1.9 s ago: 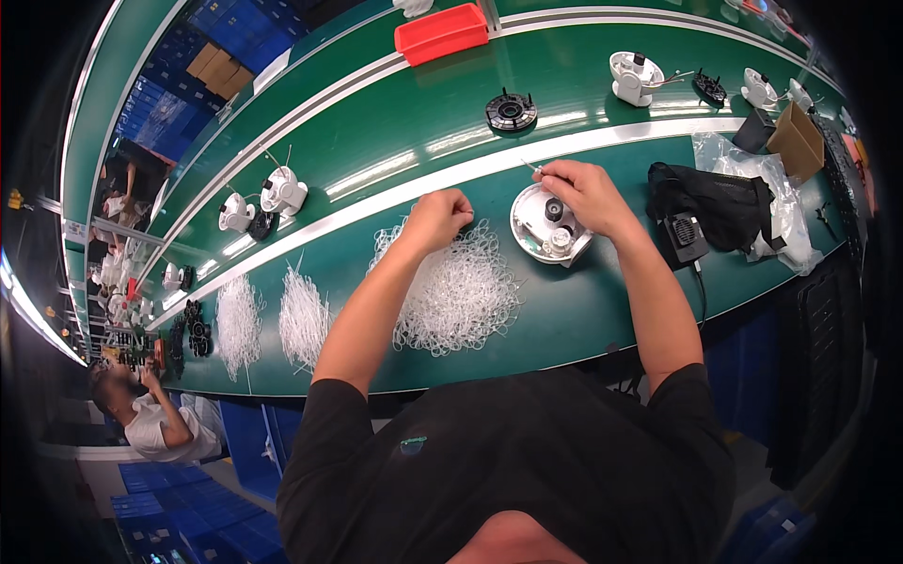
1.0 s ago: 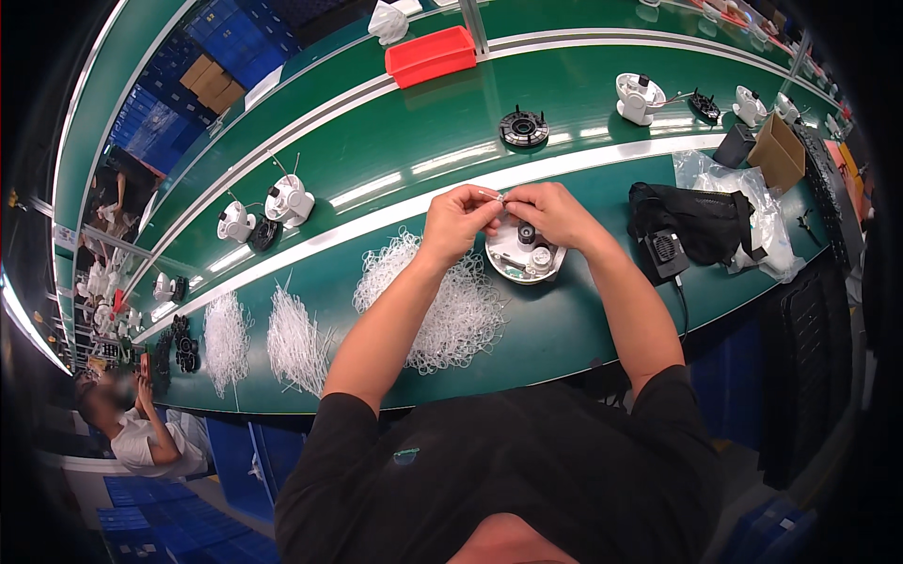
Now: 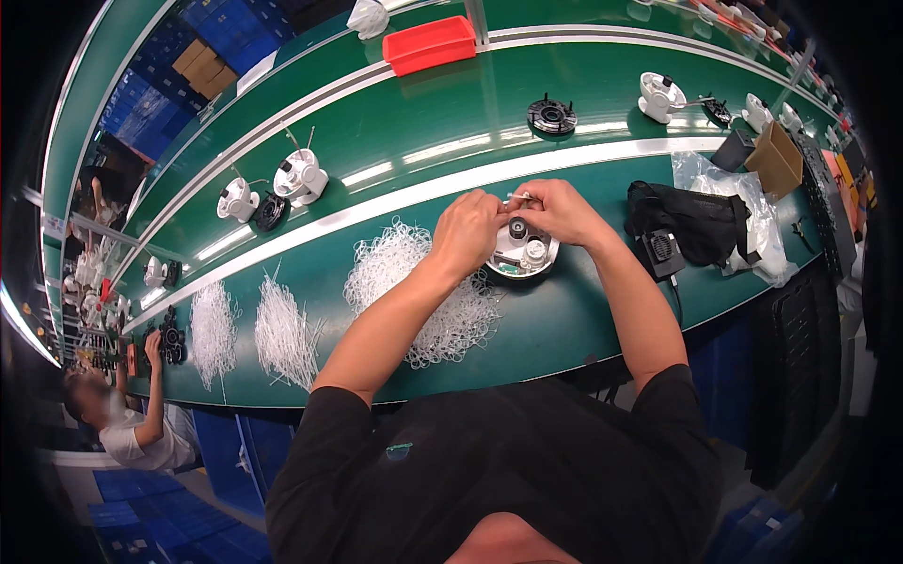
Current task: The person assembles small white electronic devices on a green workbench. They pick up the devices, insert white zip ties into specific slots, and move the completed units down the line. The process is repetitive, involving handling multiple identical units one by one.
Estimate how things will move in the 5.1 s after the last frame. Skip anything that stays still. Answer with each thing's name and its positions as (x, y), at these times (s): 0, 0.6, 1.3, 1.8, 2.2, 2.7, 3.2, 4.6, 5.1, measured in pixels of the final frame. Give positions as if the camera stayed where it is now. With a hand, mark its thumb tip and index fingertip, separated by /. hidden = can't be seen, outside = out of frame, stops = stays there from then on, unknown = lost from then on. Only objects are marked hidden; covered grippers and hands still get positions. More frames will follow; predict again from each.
white round device: (521, 241) (503, 253) (494, 163) (475, 114) stops
white round device: (299, 178) (299, 178) (299, 178) (299, 178) (354, 148) (488, 199) (523, 227) stops
thin white tie: hidden hidden hidden hidden hidden hidden hidden (469, 200) (505, 179)
left hand: (504, 218)/(497, 215) (490, 198)/(483, 197) (470, 171)/(477, 174) (388, 134)/(399, 153) (344, 157)/(351, 158) (452, 202)/(459, 195) (481, 207)/(483, 218) (469, 203)/(465, 201) (498, 185)/(498, 170)
right hand: (520, 216)/(518, 210) (533, 218)/(528, 208) (571, 175)/(571, 170) (548, 192)/(552, 183) (547, 187)/(547, 186) (516, 171)/(512, 166) (544, 175)/(535, 176) (521, 189)/(515, 185) (519, 187)/(515, 191)

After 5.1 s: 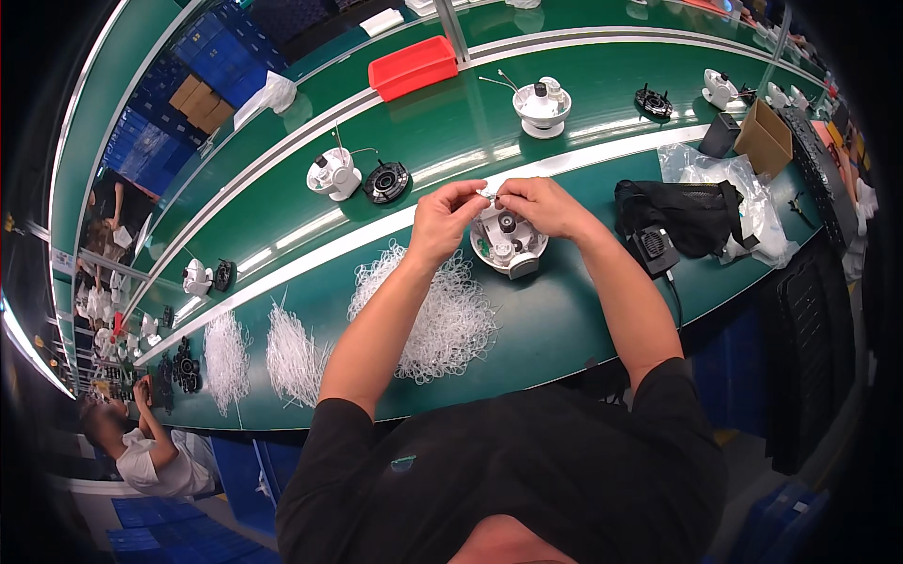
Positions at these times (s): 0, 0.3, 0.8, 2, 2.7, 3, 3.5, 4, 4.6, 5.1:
white round device: (509, 237) (509, 237) (509, 237) (499, 246) (369, 176) (328, 178) (362, 160) stops
white round device: (333, 173) (333, 173) (333, 173) (333, 173) (333, 173) (333, 173) (427, 115) (493, 174) (517, 237) (513, 238)
left hand: (483, 200)/(482, 186) (495, 204)/(495, 197) (499, 211)/(498, 206) (489, 212)/(484, 212) (361, 192)/(372, 190) (318, 194)/(326, 195) (413, 133)/(420, 139) (460, 193)/(465, 183) (481, 218)/(482, 231) (468, 267)/(464, 257)
right hand: (504, 200)/(501, 205) (505, 198)/(503, 203) (507, 201)/(495, 193) (524, 221)/(519, 213) (529, 199)/(527, 195) (524, 204)/(524, 199) (525, 198)/(524, 200) (527, 183)/(522, 175) (524, 184)/(519, 183) (527, 186)/(522, 185)

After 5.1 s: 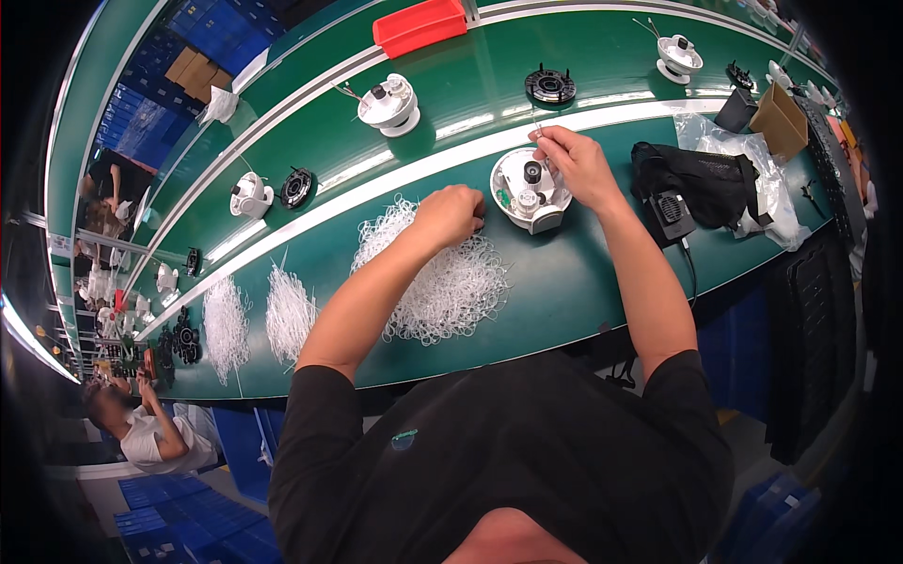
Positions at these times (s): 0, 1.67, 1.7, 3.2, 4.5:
white round device: (531, 190) (528, 190) (528, 190) (521, 184) (465, 69)
thin white tie: (481, 213) (520, 149) (520, 151) hidden hidden
left hand: (476, 223)/(473, 214) (517, 158)/(515, 157) (517, 159)/(515, 158) (487, 165)/(475, 163) (470, 213)/(468, 203)
right hand: (542, 140)/(535, 140) (529, 151)/(521, 141) (529, 152)/(521, 143) (564, 132)/(557, 132) (549, 157)/(550, 157)

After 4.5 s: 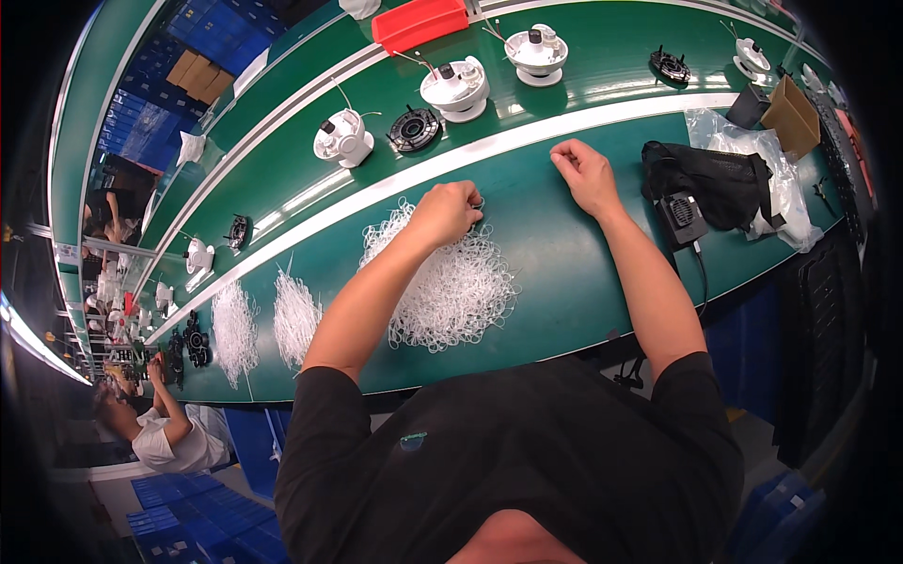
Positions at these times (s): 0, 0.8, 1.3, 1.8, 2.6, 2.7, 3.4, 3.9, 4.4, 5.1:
white round device: (343, 138) (343, 138) (343, 138) (388, 111) (542, 183) (547, 190) (538, 189) stops
thin white tie: (481, 206) (486, 177) hidden hidden hidden hidden (514, 133) (534, 142) (533, 145) (532, 153)
left hand: (476, 215)/(473, 205) (484, 183)/(482, 179) (403, 151)/(403, 146) (374, 124)/(381, 125) (508, 192)/(503, 179) (516, 199)/(510, 189) (507, 133)/(503, 122) (530, 150)/(529, 140) (532, 159)/(526, 157) (519, 163)/(517, 159)
right hand: (556, 156)/(558, 155) (494, 180)/(493, 173) (517, 182)/(512, 175) (493, 170)/(496, 155) (554, 139)/(553, 134) (557, 142)/(554, 138) (544, 149)/(532, 144) (547, 150)/(536, 143) (544, 145)/(538, 136) (545, 167)/(545, 159)

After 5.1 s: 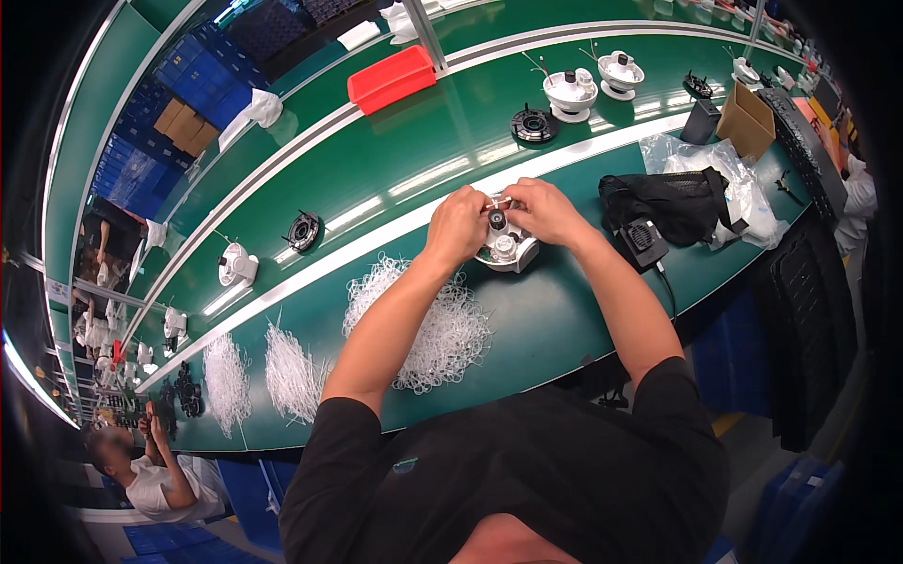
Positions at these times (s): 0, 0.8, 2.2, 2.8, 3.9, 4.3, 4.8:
white round device: (504, 235) (468, 178) (514, 115) stops
white round device: (237, 264) (237, 264) (237, 264) (275, 234) (469, 216) (486, 233) (497, 230)
left hand: (486, 212)/(484, 209) (442, 183)/(448, 188) (368, 217)/(367, 219) (269, 243)/(277, 249) (451, 233)/(455, 234) (466, 248)/(467, 249) (468, 239)/(470, 250)
right hand: (509, 213)/(509, 206) (523, 193)/(525, 188) (522, 203)/(523, 199) (520, 204)/(522, 200) (494, 192)/(497, 182) (492, 187)/(494, 186) (499, 192)/(496, 185)

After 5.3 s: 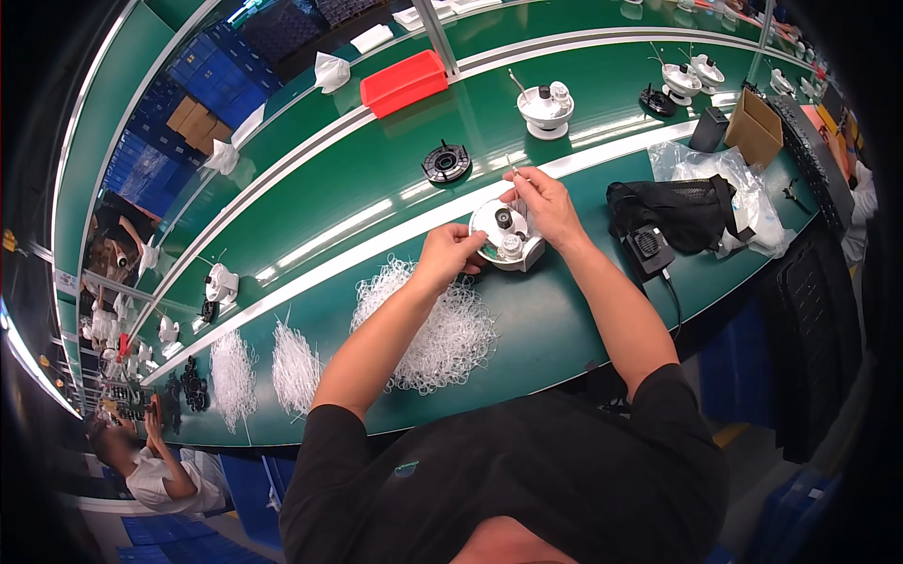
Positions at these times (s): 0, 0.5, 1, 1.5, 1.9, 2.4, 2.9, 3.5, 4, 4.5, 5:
thin white tie: hidden (467, 214) (473, 203) (503, 186) (503, 186) (506, 187) (505, 189) (509, 194) (497, 184) (498, 180) (509, 189)
left hand: (484, 232)/(483, 239) (465, 213)/(463, 214) (475, 207)/(464, 192) (502, 184)/(494, 170) (498, 184)/(491, 173) (502, 188)/(495, 175) (500, 186)/(496, 177) (506, 191)/(502, 181) (482, 175)/(485, 172) (485, 178)/(484, 170) (508, 193)/(504, 194)
right hand: (515, 179)/(505, 180) (517, 186)/(506, 175) (513, 191)/(511, 191) (517, 194)/(508, 194) (517, 196)/(511, 190) (514, 194)/(516, 196) (514, 194)/(519, 193) (513, 198)/(518, 192) (518, 200)/(510, 182) (512, 187)/(509, 185) (515, 191)/(509, 181)

